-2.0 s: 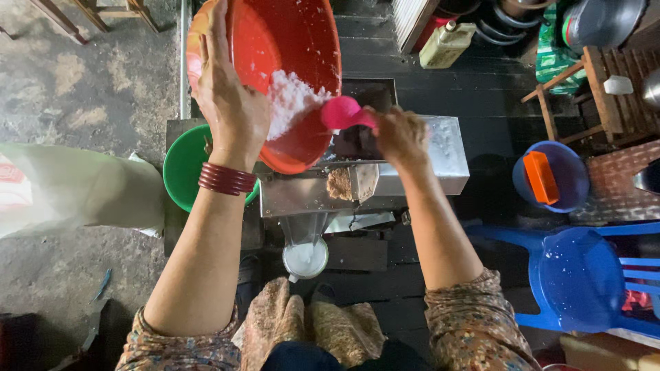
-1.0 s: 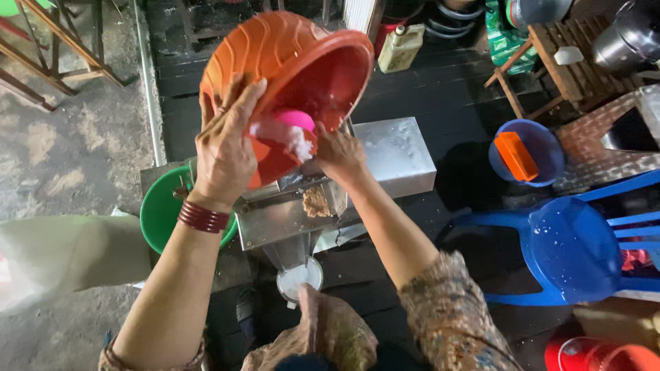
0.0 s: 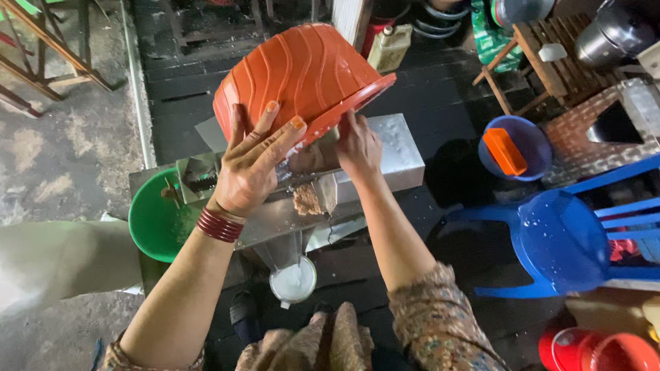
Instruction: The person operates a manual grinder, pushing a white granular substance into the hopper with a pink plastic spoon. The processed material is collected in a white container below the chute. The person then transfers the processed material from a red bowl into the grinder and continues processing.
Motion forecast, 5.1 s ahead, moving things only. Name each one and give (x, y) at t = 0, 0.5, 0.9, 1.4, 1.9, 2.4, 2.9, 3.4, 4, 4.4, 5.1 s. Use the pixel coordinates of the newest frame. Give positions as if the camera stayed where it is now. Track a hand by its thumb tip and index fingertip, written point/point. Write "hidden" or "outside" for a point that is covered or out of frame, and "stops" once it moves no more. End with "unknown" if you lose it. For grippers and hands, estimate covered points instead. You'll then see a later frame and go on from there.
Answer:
red plastic bowl: (299, 87) (308, 91) (339, 103) (366, 108) (306, 141) (420, 287) (489, 266) (580, 250) (567, 222) stops
pink plastic spoon: hidden hidden hidden (312, 161) (400, 205) (482, 329) (562, 313) (558, 292) (353, 152) (293, 139) (307, 147)
left hand: (279, 146)/(302, 125) (293, 152)/(310, 131) (291, 164)/(312, 142) (269, 160)/(300, 141) (200, 184)/(161, 146) (344, 280)/(333, 230) (412, 275)/(406, 245) (288, 201)/(227, 175) (309, 178)/(242, 143) (319, 175)/(252, 139) (313, 178)/(247, 139)
right hand: (338, 129)/(335, 111) (350, 131)/(349, 126) (346, 144)/(350, 140) (328, 171)/(328, 164) (367, 231)/(363, 215) (446, 336)/(446, 327) (530, 303)/(520, 303) (568, 264)/(559, 268) (380, 180)/(376, 162) (322, 145)/(312, 136) (329, 146)/(332, 146)

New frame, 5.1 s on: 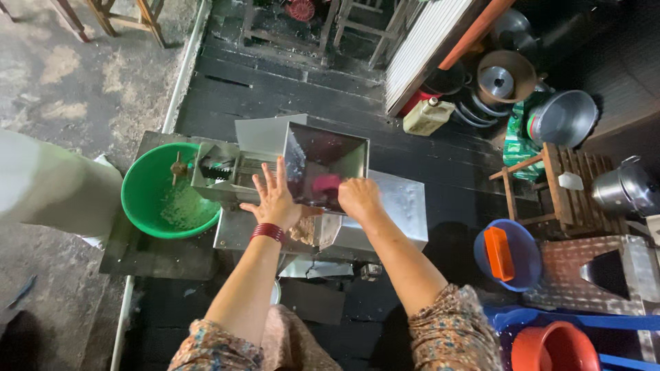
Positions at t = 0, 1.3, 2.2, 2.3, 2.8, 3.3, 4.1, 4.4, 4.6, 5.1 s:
pink plastic spoon: (328, 182) (329, 188) (323, 190) (334, 189) (311, 173) (328, 190) (322, 187) (320, 174) (326, 176) (334, 170)
right hand: (348, 190)/(350, 191) (343, 201)/(345, 203) (345, 200)/(346, 202) (352, 203)/(353, 205) (338, 193)/(337, 187) (351, 199)/(352, 200) (338, 191)/(339, 193) (336, 188)/(336, 189) (342, 195)/(344, 198) (350, 189)/(351, 190)

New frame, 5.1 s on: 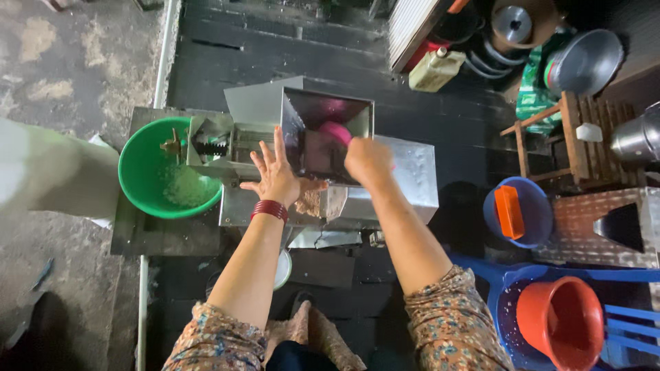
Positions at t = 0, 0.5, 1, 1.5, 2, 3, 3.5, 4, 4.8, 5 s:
pink plastic spoon: (337, 133) (324, 163) (330, 154) (322, 133) (340, 160) (353, 162) (332, 147) (333, 156) (327, 145) (321, 114)
left hand: (327, 192)/(276, 127) (326, 191)/(275, 127) (326, 192)/(275, 127) (325, 191)/(273, 126) (315, 183)/(272, 122) (321, 190)/(270, 127) (325, 193)/(273, 129) stops
right hand: (355, 153)/(356, 154) (340, 165)/(341, 166) (346, 155)/(346, 154) (340, 156)/(339, 151) (359, 177)/(358, 169) (369, 184)/(365, 167) (352, 163)/(347, 155) (353, 167)/(352, 168) (344, 149)/(338, 142) (343, 147)/(334, 127)

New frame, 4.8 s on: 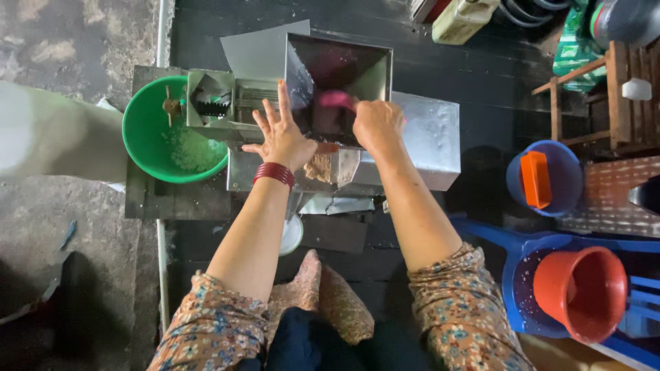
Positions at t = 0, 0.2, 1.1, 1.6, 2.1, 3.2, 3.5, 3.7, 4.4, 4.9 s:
pink plastic spoon: (339, 100) (332, 64) (340, 116) (380, 110) (428, 195) (331, 255) (322, 252) (348, 261) (351, 270) (331, 253)
left hand: (335, 152)/(279, 80) (337, 156)/(278, 83) (337, 155)/(278, 82) (334, 145)/(268, 80) (167, 259)/(134, 264) (151, 318)/(149, 291) (291, 342)/(307, 322) (294, 353)/(308, 330) outside/(266, 338) (243, 336)/(254, 301)
right hand: (358, 105)/(351, 97) (357, 102)/(348, 79) (367, 128)/(362, 127) (386, 152)/(383, 136) (430, 218)/(418, 206) (332, 275)/(327, 265) (325, 272)/(319, 263) (352, 282)/(344, 274) (353, 287)/(347, 277) (333, 268)/(329, 262)

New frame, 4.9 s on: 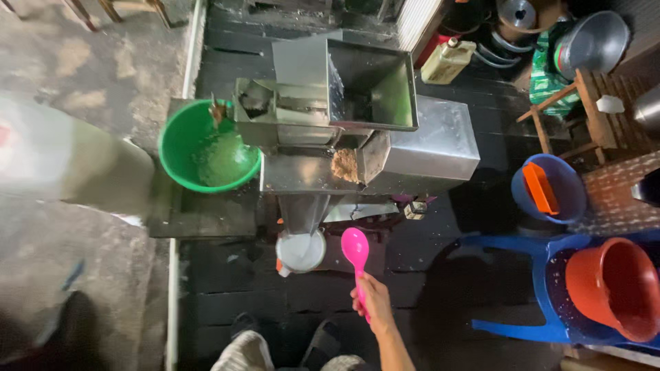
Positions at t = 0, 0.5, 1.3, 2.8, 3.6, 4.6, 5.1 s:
pink plastic spoon: (357, 261) (329, 244) (313, 235) (315, 244) (311, 251) (314, 253) (333, 253)
left hand: (268, 360)/(276, 323) (285, 289)/(273, 247) (282, 253)/(280, 229) (289, 272)/(290, 223) (290, 273)/(292, 224) (292, 273)/(291, 225) (294, 271)/(293, 224)
right hand: (360, 275)/(355, 272) (342, 264)/(340, 256) (333, 249)/(324, 237) (335, 258)/(327, 250) (325, 262)/(320, 250) (328, 263)/(322, 252) (345, 262)/(337, 254)

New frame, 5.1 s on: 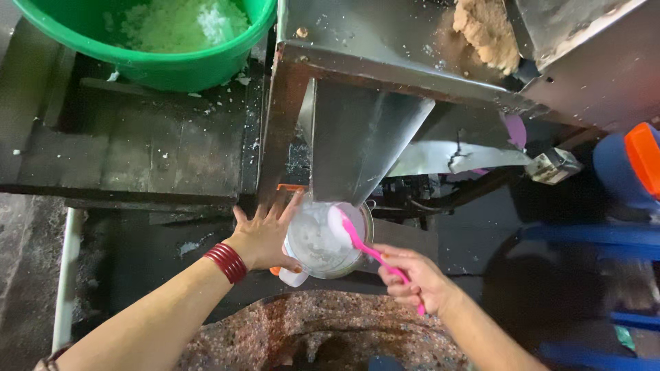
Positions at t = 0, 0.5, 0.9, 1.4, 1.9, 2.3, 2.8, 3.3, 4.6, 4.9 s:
pink plastic spoon: (363, 245) (308, 198) outside (176, 78) (354, 240) (336, 242) (344, 267) (338, 250) (343, 214) (346, 242)
left hand: (299, 274)/(300, 191) (301, 272)/(304, 206) (305, 269)/(305, 209) (299, 273)/(300, 212) (288, 280)/(293, 189) stops
right hand: (387, 261)/(368, 248) (344, 221)/(290, 205) (222, 42)/(217, 9) (242, 157)/(230, 110) (383, 265)/(367, 244) (375, 263)/(359, 246) (381, 276)/(359, 263) (372, 268)/(356, 251) (364, 251)/(351, 232) (377, 270)/(362, 255)

